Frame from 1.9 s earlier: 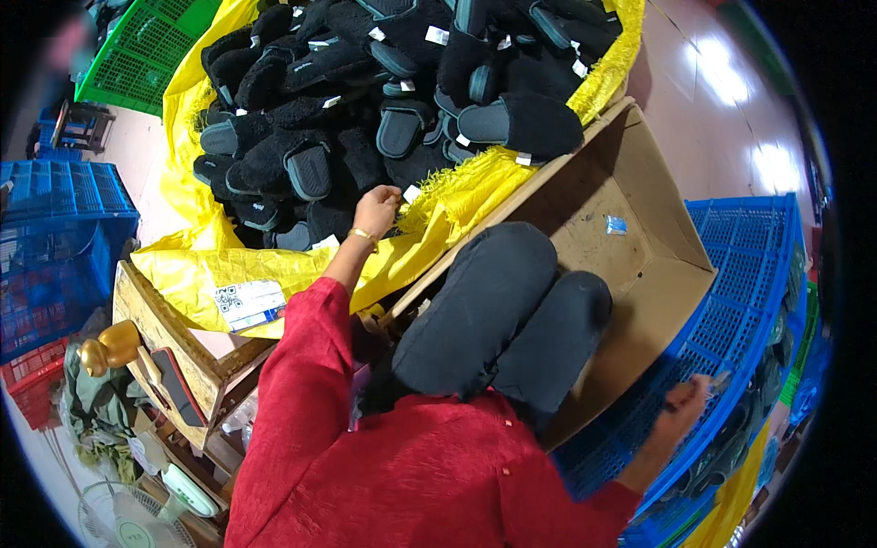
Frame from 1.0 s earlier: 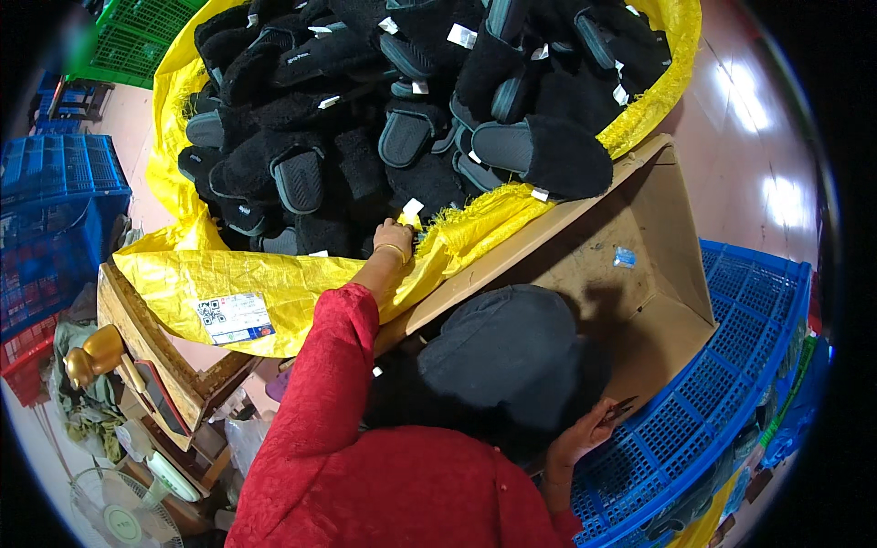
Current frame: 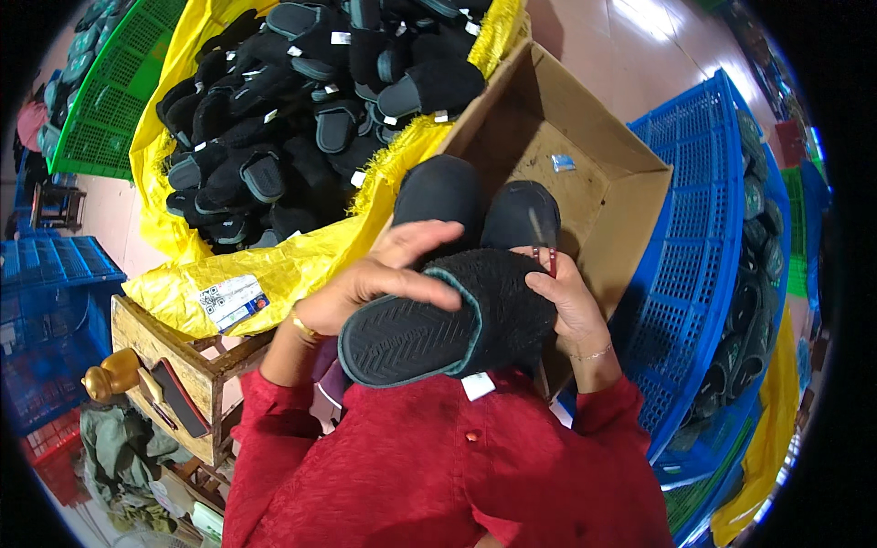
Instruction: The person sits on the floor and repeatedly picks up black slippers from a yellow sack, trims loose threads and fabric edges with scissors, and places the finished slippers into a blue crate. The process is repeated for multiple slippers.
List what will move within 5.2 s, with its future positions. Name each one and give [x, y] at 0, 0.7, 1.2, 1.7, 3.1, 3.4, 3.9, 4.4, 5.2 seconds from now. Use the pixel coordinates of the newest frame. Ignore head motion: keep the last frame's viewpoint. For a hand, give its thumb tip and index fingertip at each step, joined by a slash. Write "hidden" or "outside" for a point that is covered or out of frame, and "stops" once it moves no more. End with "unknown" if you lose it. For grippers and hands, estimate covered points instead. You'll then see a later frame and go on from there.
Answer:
small thread scissors: [543, 247] [540, 320] [532, 314] [568, 287] [612, 228] [659, 258] [595, 288] [525, 316] [500, 226]
black and green plaid slipper: [449, 318] [479, 329] [481, 329] [484, 325] [514, 261] [567, 250] [551, 271] [496, 266] [472, 235]
left hand: [415, 317]/[440, 310] [506, 320]/[507, 308] [503, 290]/[502, 293] [485, 258]/[493, 266] [504, 202]/[500, 208] [523, 175]/[530, 174] [531, 256]/[525, 252] [504, 254]/[495, 251] [457, 276]/[462, 248]
right hand: [525, 274]/[511, 253] [513, 342]/[523, 306] [532, 326]/[549, 324] [554, 303]/[557, 307] [587, 226]/[578, 220] [625, 252]/[615, 236] [569, 292]/[588, 272] [495, 316]/[518, 281] [464, 259]/[463, 240]

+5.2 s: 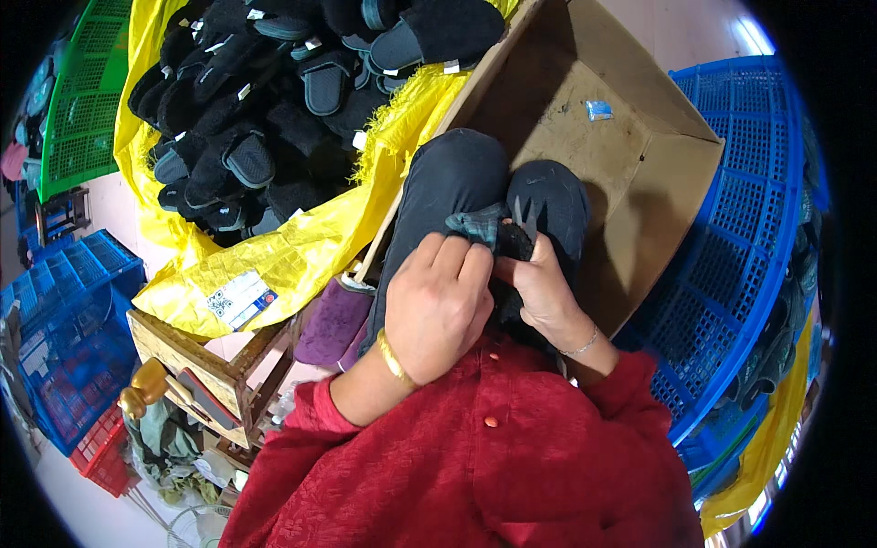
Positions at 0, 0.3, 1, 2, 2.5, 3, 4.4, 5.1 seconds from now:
small thread scissors: [526, 223] [549, 229] [575, 247] [546, 236] [530, 233] [542, 273] hidden hidden
black and green plaid slipper: [491, 244] [497, 256] [510, 251] [500, 261] [485, 253] [494, 256] [508, 317] [522, 298]
left hand: [471, 292]/[478, 264] [464, 315]/[485, 265] [484, 278]/[494, 252] [469, 287]/[460, 272] [478, 297]/[453, 266] [467, 293]/[458, 266] [476, 325]/[497, 272] [498, 299]/[511, 263]
right hand: [482, 261]/[481, 239] [503, 252]/[503, 234] [535, 243]/[530, 222] [502, 293]/[501, 272] [490, 281]/[488, 253] [503, 290]/[510, 278] [510, 319]/[515, 266] [528, 301]/[545, 271]

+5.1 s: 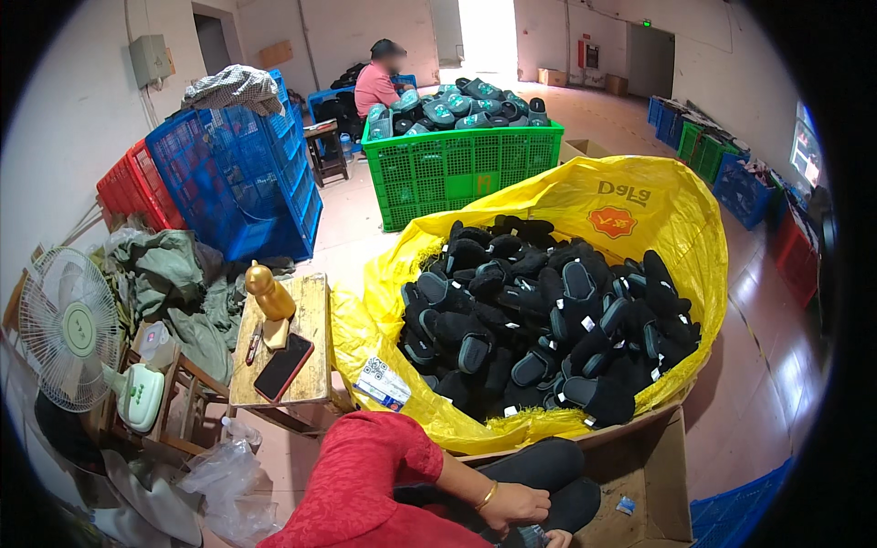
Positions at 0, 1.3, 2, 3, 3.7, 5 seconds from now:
small thread scissors: hidden hidden [582, 539] [577, 543] outside outside
black and green plaid slipper: [526, 537] [609, 501] [550, 530] [528, 530] [514, 539] [521, 524]
left hand: [500, 537]/[531, 522] [594, 485]/[601, 472] [538, 534]/[554, 527] [533, 547]/[562, 544] outside [490, 508]/[507, 481]
right hand: outside/[547, 535] [592, 511]/[604, 508] [574, 533]/[589, 528] [573, 540]/[564, 536] outside/[556, 544] outside/[566, 546]

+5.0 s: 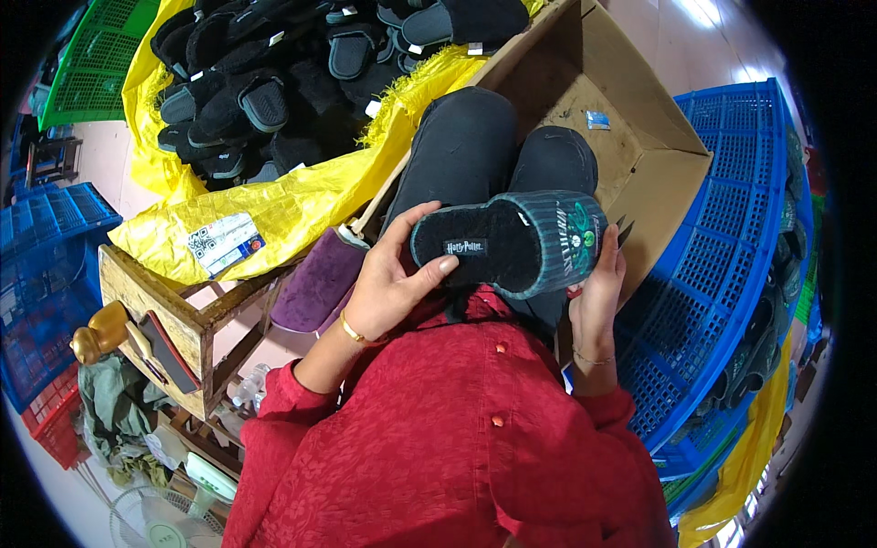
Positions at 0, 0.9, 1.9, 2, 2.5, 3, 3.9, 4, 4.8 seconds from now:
small thread scissors: [621, 234] hidden [624, 246] [652, 225] [573, 284] [581, 274] [573, 289] [566, 289] [651, 262]
black and green plaid slipper: [510, 245] [779, 304] hidden hidden hidden hidden hidden hidden hidden
black and green plaid slipper: [463, 21] [463, 21] [468, 36] [487, 77] [529, 286] [531, 296] [511, 289] [511, 290] [482, 234]
left hand: [452, 263]/[438, 207] [395, 126]/[408, 122] [428, 78]/[427, 40] [421, 120]/[429, 70] [522, 309]/[553, 259] [543, 252]/[534, 255] [527, 194]/[533, 194] [545, 216]/[546, 184] [477, 151]/[510, 185]
right hand: [612, 226]/[587, 229] [766, 345]/[763, 330] [600, 249]/[590, 237] [610, 221]/[628, 182] [532, 308]/[545, 264] [571, 291]/[574, 277] [553, 299]/[568, 274] [540, 304]/[552, 278] [523, 223]/[533, 229]

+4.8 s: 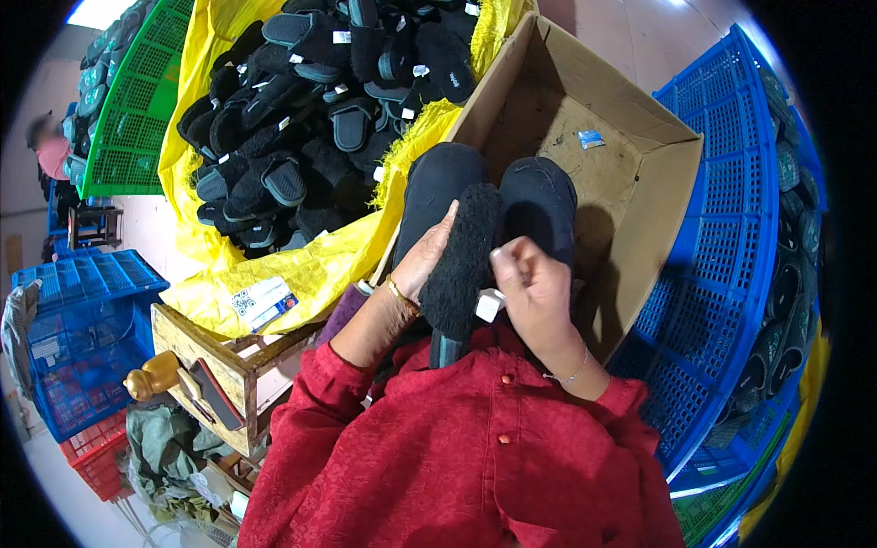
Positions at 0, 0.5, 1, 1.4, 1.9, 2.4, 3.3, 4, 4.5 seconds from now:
small thread scissors: [629, 263] [682, 220] [595, 267] [535, 298] [537, 251] [514, 197] [565, 227] [552, 221] [517, 210]
black and green plaid slipper: [460, 271] [608, 244] [549, 245] [512, 244] [495, 224] [476, 215] [505, 235] [516, 243] [479, 233]
left hand: [449, 200]/[489, 223] [603, 186]/[592, 164] [529, 222]/[524, 224] [516, 229]/[507, 223] [483, 260]/[472, 236] [476, 268]/[469, 227] [483, 291]/[484, 246] [494, 289]/[488, 257] [474, 290]/[457, 272]
right hand: [493, 255]/[509, 259] [639, 238]/[644, 212] [555, 281]/[587, 247] [514, 310]/[538, 267] [501, 272]/[516, 254] [486, 236]/[487, 220] [528, 233]/[533, 218] [535, 280]/[534, 256] [484, 268]/[484, 243]

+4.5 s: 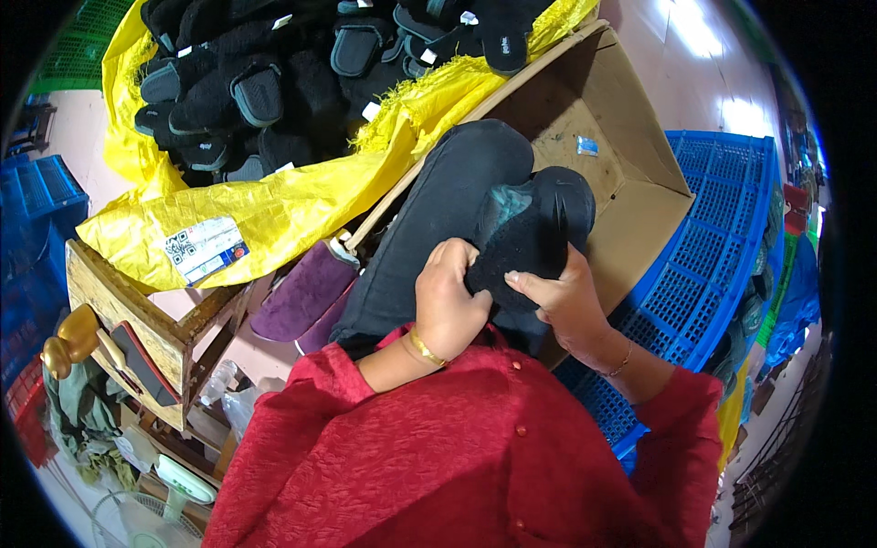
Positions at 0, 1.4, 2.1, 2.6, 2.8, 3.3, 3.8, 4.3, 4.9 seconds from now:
small thread scissors: [560, 227] [594, 256] [532, 241] [528, 229] [530, 241] [501, 227] [599, 239] [540, 288] [525, 286]
black and green plaid slipper: [518, 240] [534, 249] [502, 217] [499, 223] [487, 234] [472, 227] [501, 224] [512, 302] [507, 298]
left hand: [479, 287]/[470, 266] [519, 299]/[502, 256] [486, 256]/[475, 231] [473, 293]/[479, 256] [464, 299]/[452, 263] [473, 285]/[447, 271] [491, 287]/[481, 240] [475, 313]/[507, 270] [477, 298]/[498, 277]
right hand: [508, 275]/[511, 246] [556, 280]/[551, 256] [490, 254]/[483, 231] [481, 245]/[479, 216] [496, 267]/[485, 236] [472, 246]/[472, 213] [570, 228]/[558, 233] [506, 320]/[536, 271] [503, 299]/[533, 273]

